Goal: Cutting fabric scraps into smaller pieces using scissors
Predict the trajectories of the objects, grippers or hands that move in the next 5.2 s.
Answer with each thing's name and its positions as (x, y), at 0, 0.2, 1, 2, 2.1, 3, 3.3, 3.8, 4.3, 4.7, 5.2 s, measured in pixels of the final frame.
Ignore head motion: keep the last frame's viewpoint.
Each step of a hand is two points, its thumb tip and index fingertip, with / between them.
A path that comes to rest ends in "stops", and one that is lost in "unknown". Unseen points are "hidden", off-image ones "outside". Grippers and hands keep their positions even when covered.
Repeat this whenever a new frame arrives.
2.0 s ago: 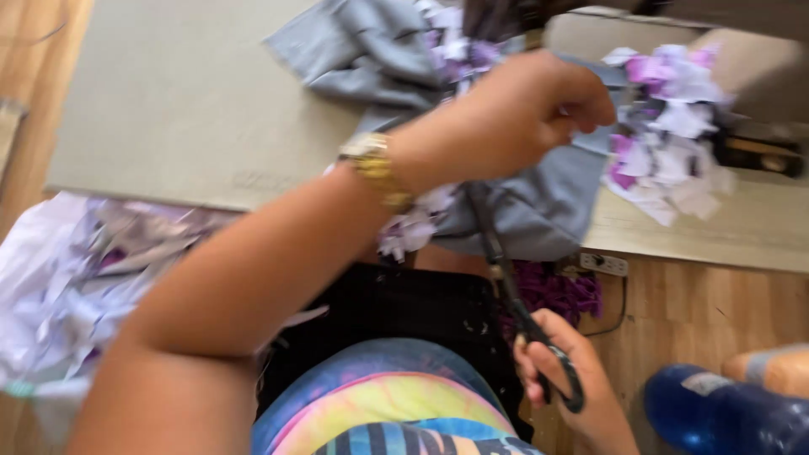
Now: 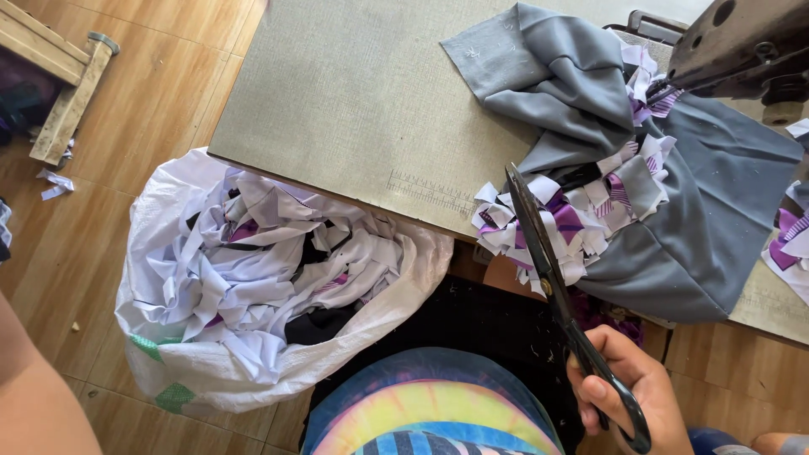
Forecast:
black scissors: (557, 293) (553, 291) (541, 295) (526, 290) (525, 294) (531, 293) (550, 290) (536, 282) (479, 252) (489, 247) (488, 252)
white fabric scrap with black and purple band: hidden hidden (394, 48) (319, 187) (309, 209) (328, 318) (266, 243) (305, 107) (335, 155) (374, 134) (367, 136)
long white and purple striped fabric strip: hidden hidden (366, 216) (296, 313) stops
right hand: (586, 376)/(577, 371) (582, 372)/(573, 369) (562, 369)/(558, 367) (546, 363)/(546, 360) (544, 364)/(545, 362) (550, 367)/(552, 360) (568, 365)/(567, 358) (554, 356)/(556, 350) (493, 297)/(507, 304) (501, 304)/(513, 304) (496, 303)/(511, 306)

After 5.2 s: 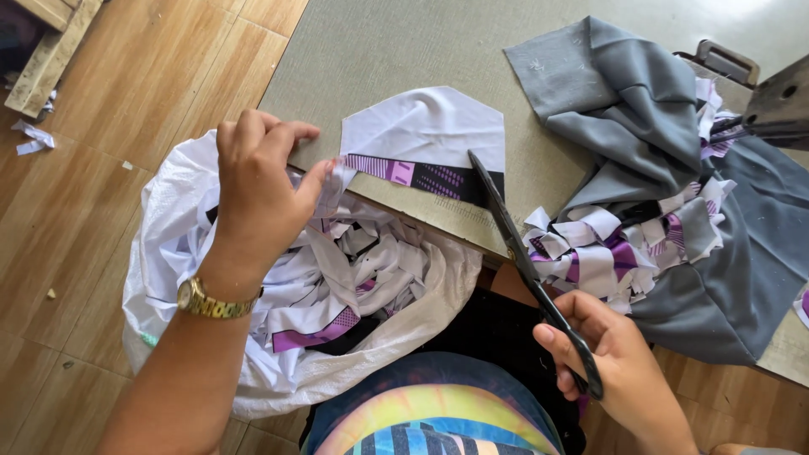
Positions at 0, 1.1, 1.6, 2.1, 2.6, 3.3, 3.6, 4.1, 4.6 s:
black scissors: (531, 276) (556, 283) (573, 283) (575, 296) (536, 288) (525, 269) (528, 271) (500, 247) (473, 224)
white fabric scrap with black and purple band: (420, 142) (416, 151) (414, 142) (396, 153) (388, 150) (384, 150) stops
left hand: (329, 162)/(313, 136) (352, 193)/(350, 150) (391, 186)/(382, 133) (378, 235)/(395, 180) (351, 231)/(390, 183) (367, 225)/(384, 187) (357, 222)/(384, 187) (342, 218)/(384, 188) (337, 222)/(384, 186)
right hand: (538, 331)/(551, 334) (564, 339)/(573, 339) (584, 350)/(592, 339) (619, 361)/(594, 364) (575, 350)/(565, 346) (549, 324)/(557, 321) (552, 326)/(562, 324) (522, 302)/(545, 304) (494, 279)/(521, 283)

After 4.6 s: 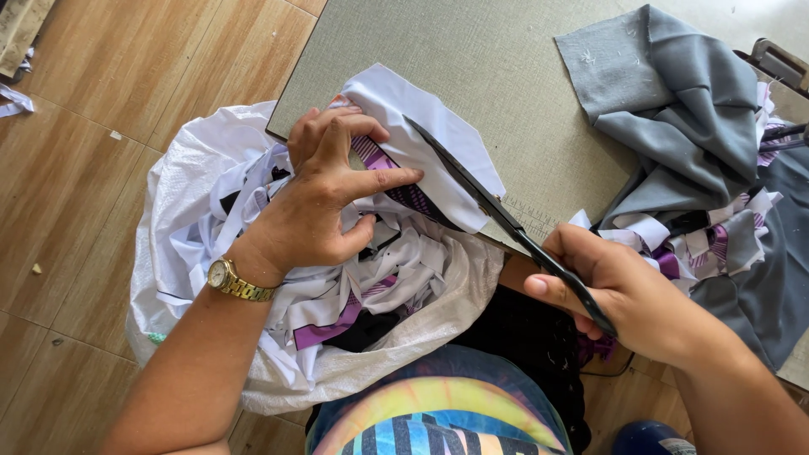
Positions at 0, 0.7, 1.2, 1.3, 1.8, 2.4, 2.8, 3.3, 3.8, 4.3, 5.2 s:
black scissors: (508, 224) (486, 199) (461, 166) (462, 164) (587, 257) (585, 305) (534, 290) (526, 274) (516, 242) (527, 217) (517, 268)
white fabric scrap with black and purple band: (418, 147) (418, 148) (420, 151) (421, 152) (386, 120) (407, 134) (427, 148) (429, 150) (424, 153) (416, 154) (424, 151)
white fabric offcut: hidden hidden hidden (443, 115) (491, 164) hidden hidden hidden hidden hidden hidden
white and black fabric rectangle: hidden hidden hidden hidden hidden hidden hidden hidden (483, 142) (511, 133) (522, 138)
left hand: (366, 217)/(421, 182) (359, 217)/(418, 181) (360, 218)/(419, 181) (360, 219)/(419, 182) (365, 153)/(371, 104) (422, 194)/(409, 144) (444, 227)/(437, 169) (438, 222)/(438, 169) (437, 224)/(439, 172) (437, 227)/(434, 168) (441, 239)/(438, 180)
right hand: (529, 283)/(557, 287) (506, 257)/(536, 264) (479, 223)/(509, 228) (479, 223)/(512, 227) (598, 332)/(645, 326) (614, 364)/(602, 374) (554, 356)/(554, 352) (540, 336)/(558, 336) (526, 300)/(549, 303) (530, 278)/(550, 284) (532, 332)/(539, 326)

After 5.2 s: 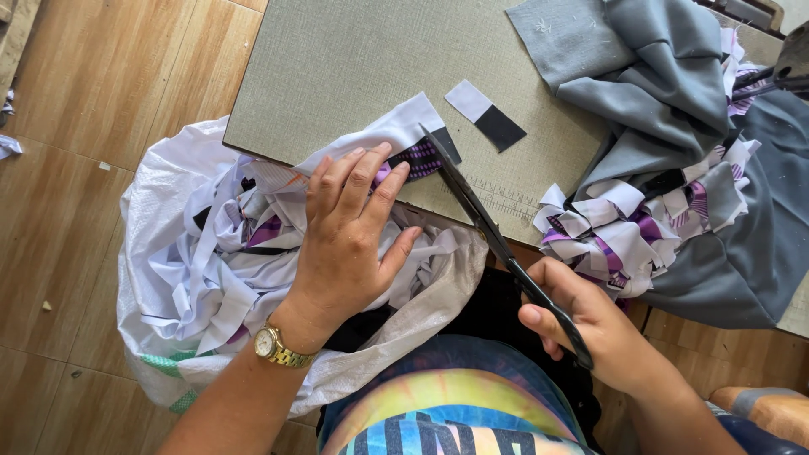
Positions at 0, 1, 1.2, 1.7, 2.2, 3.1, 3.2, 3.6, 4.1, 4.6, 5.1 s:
black scissors: (502, 248) (513, 211) (539, 245) (509, 267) (488, 245) (514, 220) (524, 248) (528, 282) (483, 250) (489, 251) (499, 221)
white and black fabric rectangle: (485, 115) (507, 113) (522, 111) stops
small black and white piece with purple dots: hidden (474, 115) (474, 123) (502, 131) stops
small white and dark purple piece: hidden hidden hidden hidden (425, 128) (479, 108) (478, 121) (467, 134) (467, 134) (467, 134) (481, 126)
small white, purple and black piece: hidden hidden hidden hidden hidden hidden hidden hidden hidden (425, 125) (459, 110)
left hand: (419, 228)/(407, 169) (410, 234)/(412, 180) (419, 231)/(393, 161) (411, 228)/(396, 168) (409, 228)/(400, 176) (402, 224)/(402, 175) (407, 225)/(406, 170) (407, 225)/(397, 165) (404, 226)/(398, 168) (396, 225)/(390, 166) (396, 227)/(392, 167)
right hand: (522, 310)/(531, 304) (517, 269)/(538, 273) (568, 307)/(564, 314) (534, 333)/(541, 333) (506, 305)/(519, 301) (524, 281)/(535, 287) (541, 305)/(540, 305) (567, 351)/(562, 349) (502, 312)/(509, 309) (506, 310)/(520, 310) (502, 278)/(523, 282)

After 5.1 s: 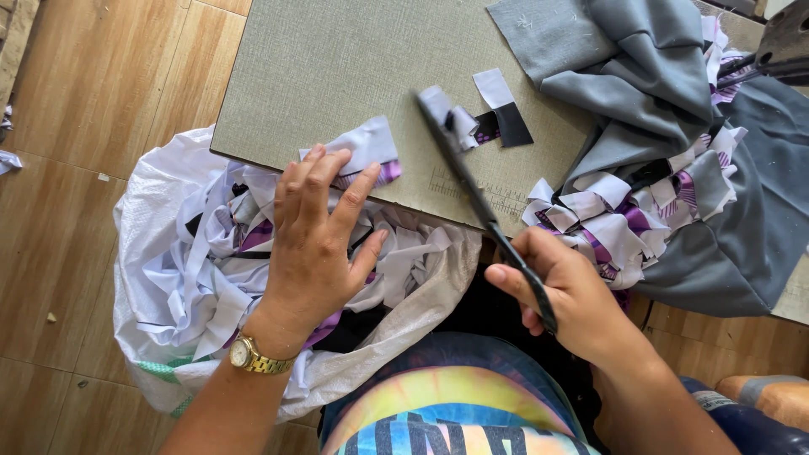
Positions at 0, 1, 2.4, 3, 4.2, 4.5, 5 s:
black scissors: (487, 217) (467, 248) (489, 259) (524, 285) (447, 251) (451, 245) (527, 221)
white fabric scrap with black and purple band: (359, 150) (369, 153) (374, 150) (375, 158) (358, 159) (353, 158) (278, 204)
small white and dark purple piece: (463, 124) (487, 120) (487, 120) (487, 120) (487, 120) (487, 120) (496, 123)
small white, purple and black piece: (440, 109) (459, 131) (459, 131) (459, 131) (459, 131) (459, 131) (488, 129)
small white and purple piece: hidden (435, 144) (435, 144) (435, 144) (435, 144) (435, 144) (473, 129)
small white piece with purple stripes: hidden hidden hidden hidden (390, 146) (390, 146) (467, 131)
left hand: (384, 227)/(376, 168) (385, 225)/(381, 178) (359, 198)/(366, 163) (348, 181)/(359, 184) (346, 194)/(362, 171) (346, 199)/(363, 170) (246, 189)/(242, 173)
right hand: (491, 274)/(513, 277) (490, 313)/(502, 307) (507, 320)/(520, 314) (554, 353)/(554, 345) (462, 312)/(484, 309) (468, 302)/(495, 298) (540, 274)/(553, 281)

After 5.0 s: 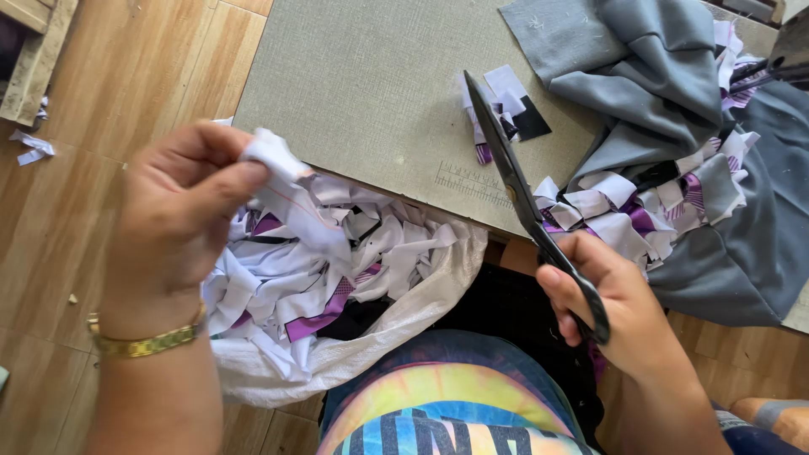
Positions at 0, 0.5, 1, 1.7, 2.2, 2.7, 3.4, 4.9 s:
black scissors: (532, 217) (553, 247) (485, 237) (506, 244) (520, 242) (509, 242) (501, 267) (518, 246)
white fabric scrap with black and purple band: (288, 187) (253, 243) hidden hidden hidden hidden hidden hidden
long white and purple striped fabric strip: (322, 310) (153, 49) (379, 200) (379, 201) (361, 214) (354, 137) (338, 122) (337, 124)
left hand: (259, 170)/(256, 155) (176, 36)/(145, 31) (340, 173)/(351, 144) (341, 212)/(331, 227) (310, 252)/(315, 239) (299, 107)/(297, 74) (357, 151)/(341, 116) (339, 143)/(336, 113)
right hand: (542, 270)/(556, 279) (570, 314)/(579, 320) (497, 289)/(515, 292) (515, 297)/(533, 301) (523, 295)/(541, 298) (512, 298)/(528, 306) (528, 332)/(529, 329) (528, 300)/(547, 306)

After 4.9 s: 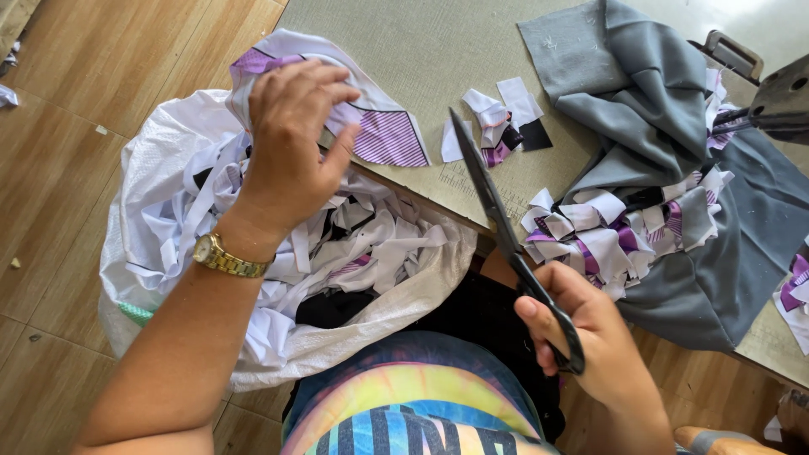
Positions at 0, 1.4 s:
black scissors: (512, 250) (497, 273)
left hand: (353, 127)/(355, 97) (380, 186)/(381, 134)
right hand: (518, 302)/(533, 311) (515, 334)/(521, 330)

